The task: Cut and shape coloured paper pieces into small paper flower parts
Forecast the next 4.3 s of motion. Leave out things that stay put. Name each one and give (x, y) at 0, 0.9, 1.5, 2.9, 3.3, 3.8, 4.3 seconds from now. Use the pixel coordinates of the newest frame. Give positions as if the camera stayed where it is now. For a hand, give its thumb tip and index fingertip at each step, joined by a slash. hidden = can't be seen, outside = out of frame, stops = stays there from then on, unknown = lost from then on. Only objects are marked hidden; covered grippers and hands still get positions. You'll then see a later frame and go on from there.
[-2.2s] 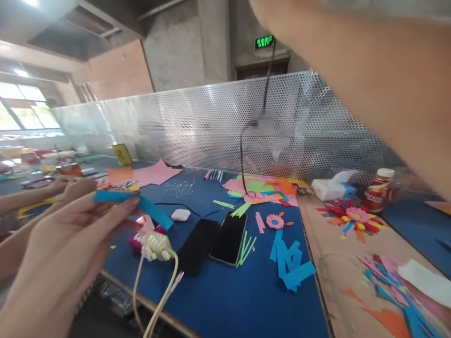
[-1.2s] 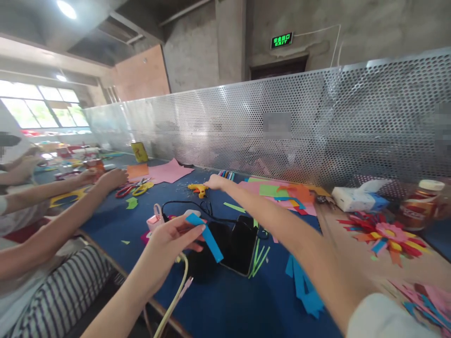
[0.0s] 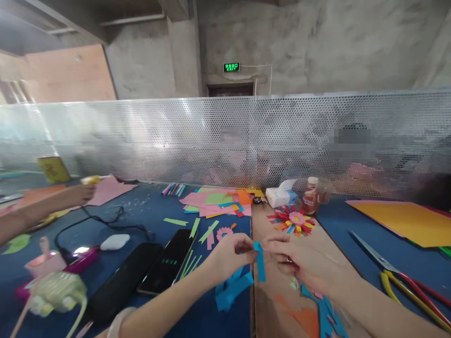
blue paper strip: (259, 255) (252, 259) stops
left hand: (259, 255)/(257, 255) (245, 255)/(246, 255) stops
right hand: (263, 245)/(270, 250) (257, 261)/(265, 272) (259, 260)/(268, 274) (260, 263)/(269, 276) (259, 262)/(266, 276) (259, 263)/(265, 277) (254, 259)/(261, 274)

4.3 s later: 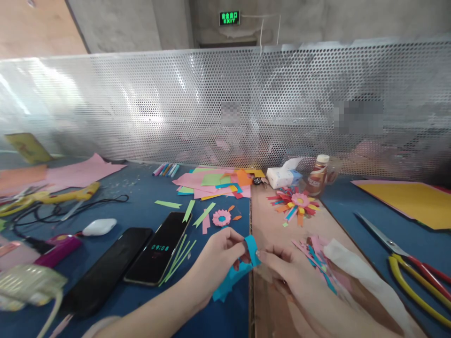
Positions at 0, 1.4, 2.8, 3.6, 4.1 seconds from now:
blue paper strip: (252, 249) (264, 247) (266, 255) (263, 252) (268, 274)
left hand: (249, 244)/(248, 248) (264, 261)/(266, 257) (265, 268)/(264, 268) (263, 270)/(262, 269) (259, 291)/(268, 282)
right hand: (256, 250)/(264, 267) (262, 242)/(263, 247) (265, 254)/(265, 256) (264, 259)/(262, 251) (269, 268)/(268, 276)

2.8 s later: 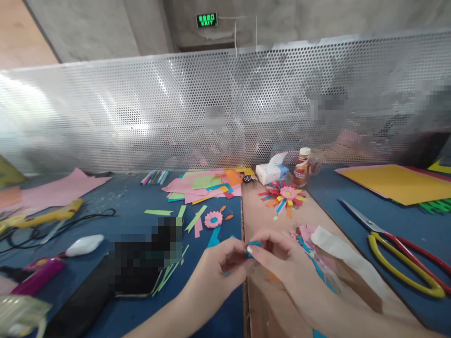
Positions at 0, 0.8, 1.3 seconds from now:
blue paper strip: (253, 248) (250, 246) (256, 266)
left hand: (254, 261)/(253, 260) (251, 263)/(250, 262) (248, 283)/(256, 274)
right hand: (251, 247)/(252, 249) (251, 253)/(248, 245) (255, 260)/(255, 267)

